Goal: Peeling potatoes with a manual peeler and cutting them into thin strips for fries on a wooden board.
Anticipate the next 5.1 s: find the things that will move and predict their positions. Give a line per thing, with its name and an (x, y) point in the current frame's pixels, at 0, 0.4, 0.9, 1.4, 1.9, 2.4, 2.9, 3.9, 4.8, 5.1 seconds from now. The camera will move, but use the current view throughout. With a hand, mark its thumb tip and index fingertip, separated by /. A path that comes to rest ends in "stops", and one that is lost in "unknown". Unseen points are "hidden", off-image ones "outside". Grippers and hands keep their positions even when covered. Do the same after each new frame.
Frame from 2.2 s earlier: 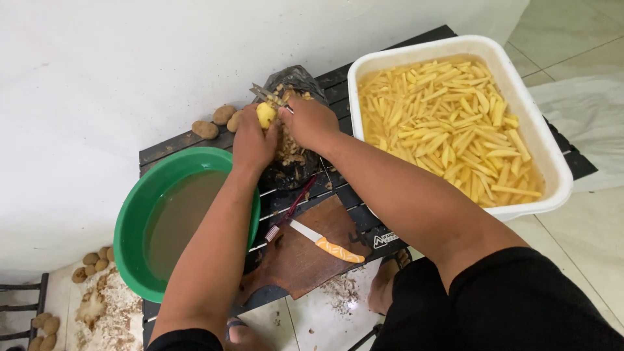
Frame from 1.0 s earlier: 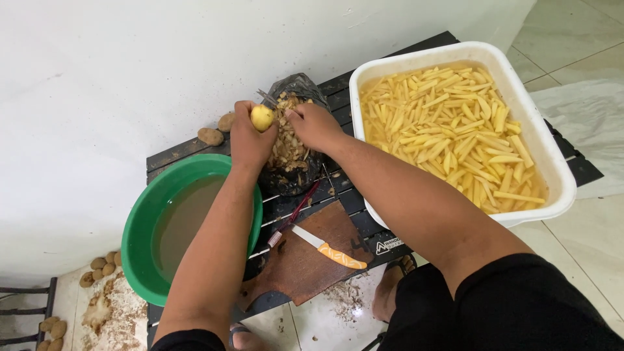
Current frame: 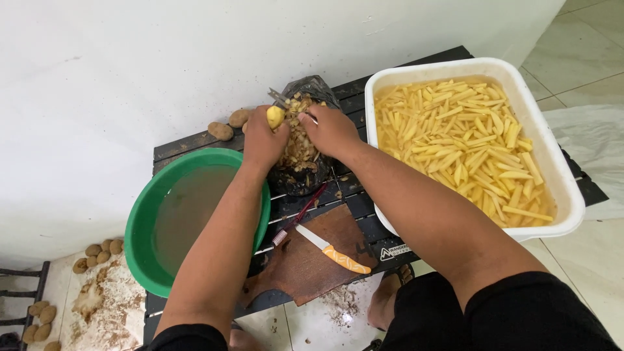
metal vegetable peeler: (291, 106) (289, 109) (288, 110) (282, 116) (302, 111) (301, 111) (303, 114) (303, 117) (302, 133) (300, 136)
peeled yellow potato: (275, 117) (276, 116) (268, 115) (269, 119) (285, 123) (297, 143) (283, 130) (272, 204) (285, 270) (280, 264)
left hand: (282, 121)/(272, 109) (282, 125)/(269, 111) (272, 120)/(265, 106) (270, 125)/(263, 107) (293, 132)/(282, 92) (297, 152)/(296, 111) (283, 144)/(269, 105) (291, 204)/(277, 190) (298, 274)/(288, 254) (297, 280)/(279, 240)
right hand: (302, 112)/(311, 127) (299, 116)/(305, 116) (299, 112)/(307, 130) (294, 120)/(305, 137) (302, 118)/(313, 123) (307, 120)/(316, 120) (307, 123)/(317, 119) (308, 127)/(315, 117) (286, 169)/(289, 177) (331, 248)/(338, 234)

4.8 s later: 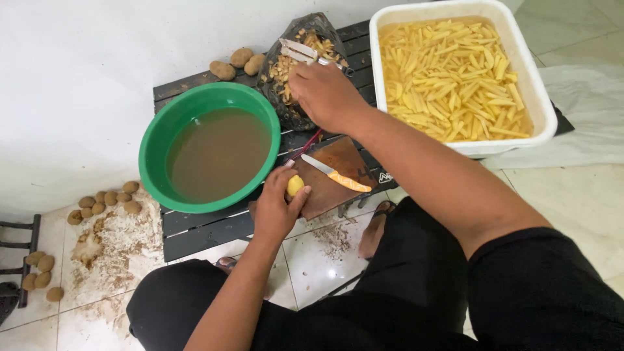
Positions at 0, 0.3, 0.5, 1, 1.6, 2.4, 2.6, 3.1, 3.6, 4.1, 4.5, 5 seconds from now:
peeled yellow potato: (294, 186) (290, 183) (296, 187) (300, 184) (301, 185) (300, 183) (301, 184) (301, 183) (299, 182) (302, 178) stops
orange-handled knife: (333, 175) (334, 173) (334, 176) (334, 187) (328, 211) (309, 198) (312, 198) (307, 198) (307, 201) (305, 198) hidden hidden
left hand: (307, 188)/(297, 173) (305, 197)/(288, 161) (305, 200)/(286, 165) (309, 194)/(296, 165) (315, 199)/(298, 168) (309, 199)/(292, 171) (309, 198)/(291, 169) (310, 198)/(291, 169) (308, 197)/(289, 169) (305, 192)/(293, 167) stops
right hand: (297, 91)/(299, 100) (333, 174)/(340, 162) (335, 184)/(343, 173) (341, 187)/(343, 186) (335, 219)/(330, 198) (327, 223)/(313, 192) (328, 222)/(315, 192) (324, 223)/(312, 193) (322, 225)/(305, 192) (316, 214)/(305, 187) (303, 200)/(301, 181) (311, 220)/(298, 189)

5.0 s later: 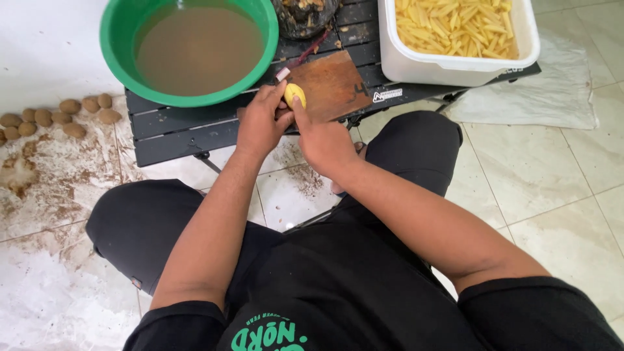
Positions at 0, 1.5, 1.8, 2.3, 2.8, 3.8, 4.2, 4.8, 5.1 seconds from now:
peeled yellow potato: (294, 96) (300, 100) (299, 100) (303, 105) (303, 104) (300, 105) (298, 105) (297, 106) (235, 64)
orange-handled knife: hidden hidden hidden (317, 123) (317, 120) (318, 119) (337, 106) (341, 85) (341, 88)
left hand: (293, 114)/(284, 83) (299, 112)/(298, 83) (300, 110)/(297, 82) (298, 116)/(298, 84) (298, 110)/(298, 88) (297, 110)/(295, 86) (297, 110)/(294, 88) (300, 112)/(295, 103) (249, 74)/(233, 64)
right hand: (306, 133)/(297, 97) (314, 140)/(307, 112) (316, 138)/(308, 114) (319, 122)/(325, 148) (317, 119)/(327, 148) (324, 111)/(329, 139) (347, 99)/(341, 129) (340, 88)/(340, 79) (319, 54)/(315, 53)

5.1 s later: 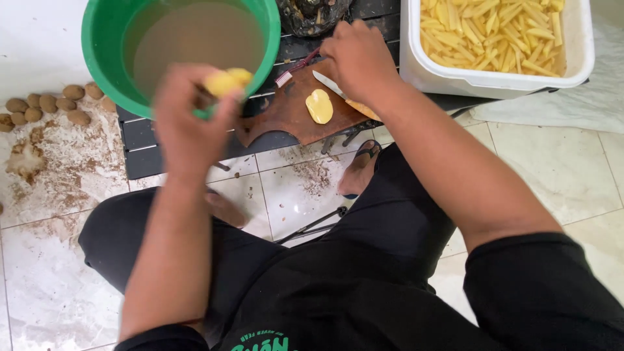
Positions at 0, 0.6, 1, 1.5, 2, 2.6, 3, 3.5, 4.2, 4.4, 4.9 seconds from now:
peeled yellow potato: (226, 82) (189, 64) (196, 72) (189, 69) (199, 77) (194, 74) (194, 61) (204, 64) (202, 60) (189, 57) (186, 59)
peeled potato half: (319, 106) (320, 110) (267, 48) (231, 31) stops
red toothbrush: (306, 59) (306, 59) (306, 59) (306, 59) (314, 47) (238, 39) (225, 46) (219, 39) stops
left hand: (242, 92)/(223, 83) (202, 75)/(185, 54) (207, 84)/(192, 65) (186, 81)/(180, 73) (203, 95)/(190, 83) (200, 83)/(186, 77) (198, 69)/(190, 65) (208, 72)/(200, 71) (206, 69)/(199, 66) (197, 67)/(188, 64) (193, 63)/(183, 65)
right hand: (328, 58)/(325, 56) (317, 110)/(328, 100) (259, 44)/(269, 31) (294, 21)/(300, 27) (329, 45)/(326, 39) (258, 44)/(246, 43) (240, 45)/(232, 50) (236, 38)/(224, 42) (238, 36)/(225, 41) (240, 37)/(224, 41) (239, 42)/(225, 45)

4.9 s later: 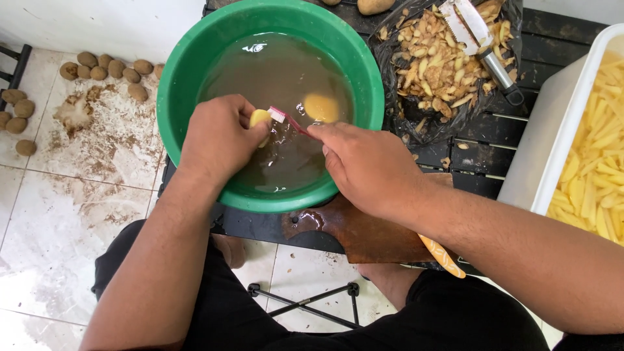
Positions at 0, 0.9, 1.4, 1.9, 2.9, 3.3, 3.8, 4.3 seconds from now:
peeled yellow potato: (260, 121) (267, 120) (269, 108) (264, 107) (258, 96) (259, 101) (254, 98) (254, 99)
red toothbrush: (303, 131) (264, 127) (142, 99) hidden hidden hidden hidden hidden
left hand: (266, 129)/(254, 124) (273, 127)/(261, 125) (273, 116)/(270, 107) (266, 109)/(264, 100) (259, 105)/(256, 86) (257, 107)/(254, 88) (255, 108)/(249, 95) (255, 108)/(253, 92)
right hand: (327, 145)/(309, 134) (330, 138)/(309, 125) (333, 128)/(314, 111) (329, 127)/(309, 111) (326, 128)/(307, 106) (328, 130)/(308, 108) (323, 135)/(304, 111) (320, 134)/(302, 111)

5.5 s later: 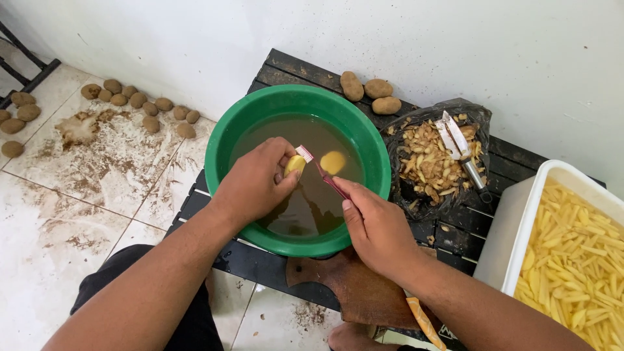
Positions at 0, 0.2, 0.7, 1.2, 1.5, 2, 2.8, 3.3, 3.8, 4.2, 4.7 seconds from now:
peeled yellow potato: (294, 166) (297, 168) (292, 163) (294, 163) (294, 166) (286, 158) (300, 178) (306, 182) (359, 292) (360, 264) (359, 265)
red toothbrush: (327, 177) (326, 177) (327, 176) (326, 175) (325, 176) (325, 175) (389, 193) (392, 209) stops
left hand: (295, 175)/(293, 163) (297, 177)/(297, 164) (291, 171)/(284, 159) (295, 174)/(290, 163) (295, 175)/(292, 166) (288, 163)/(283, 154) (294, 182)/(298, 164) (302, 184)/(305, 170) (365, 303)/(369, 285) (360, 276)/(368, 254) (371, 289)/(358, 255)
right hand: (348, 199)/(334, 178) (347, 199)/(333, 177) (348, 201)/(334, 177) (346, 199)/(332, 176) (345, 201)/(332, 177) (343, 201)/(329, 176) (413, 197)/(410, 194) (403, 223)/(407, 209) (413, 317)/(424, 300) (419, 306)/(420, 298) (419, 322)/(417, 305)

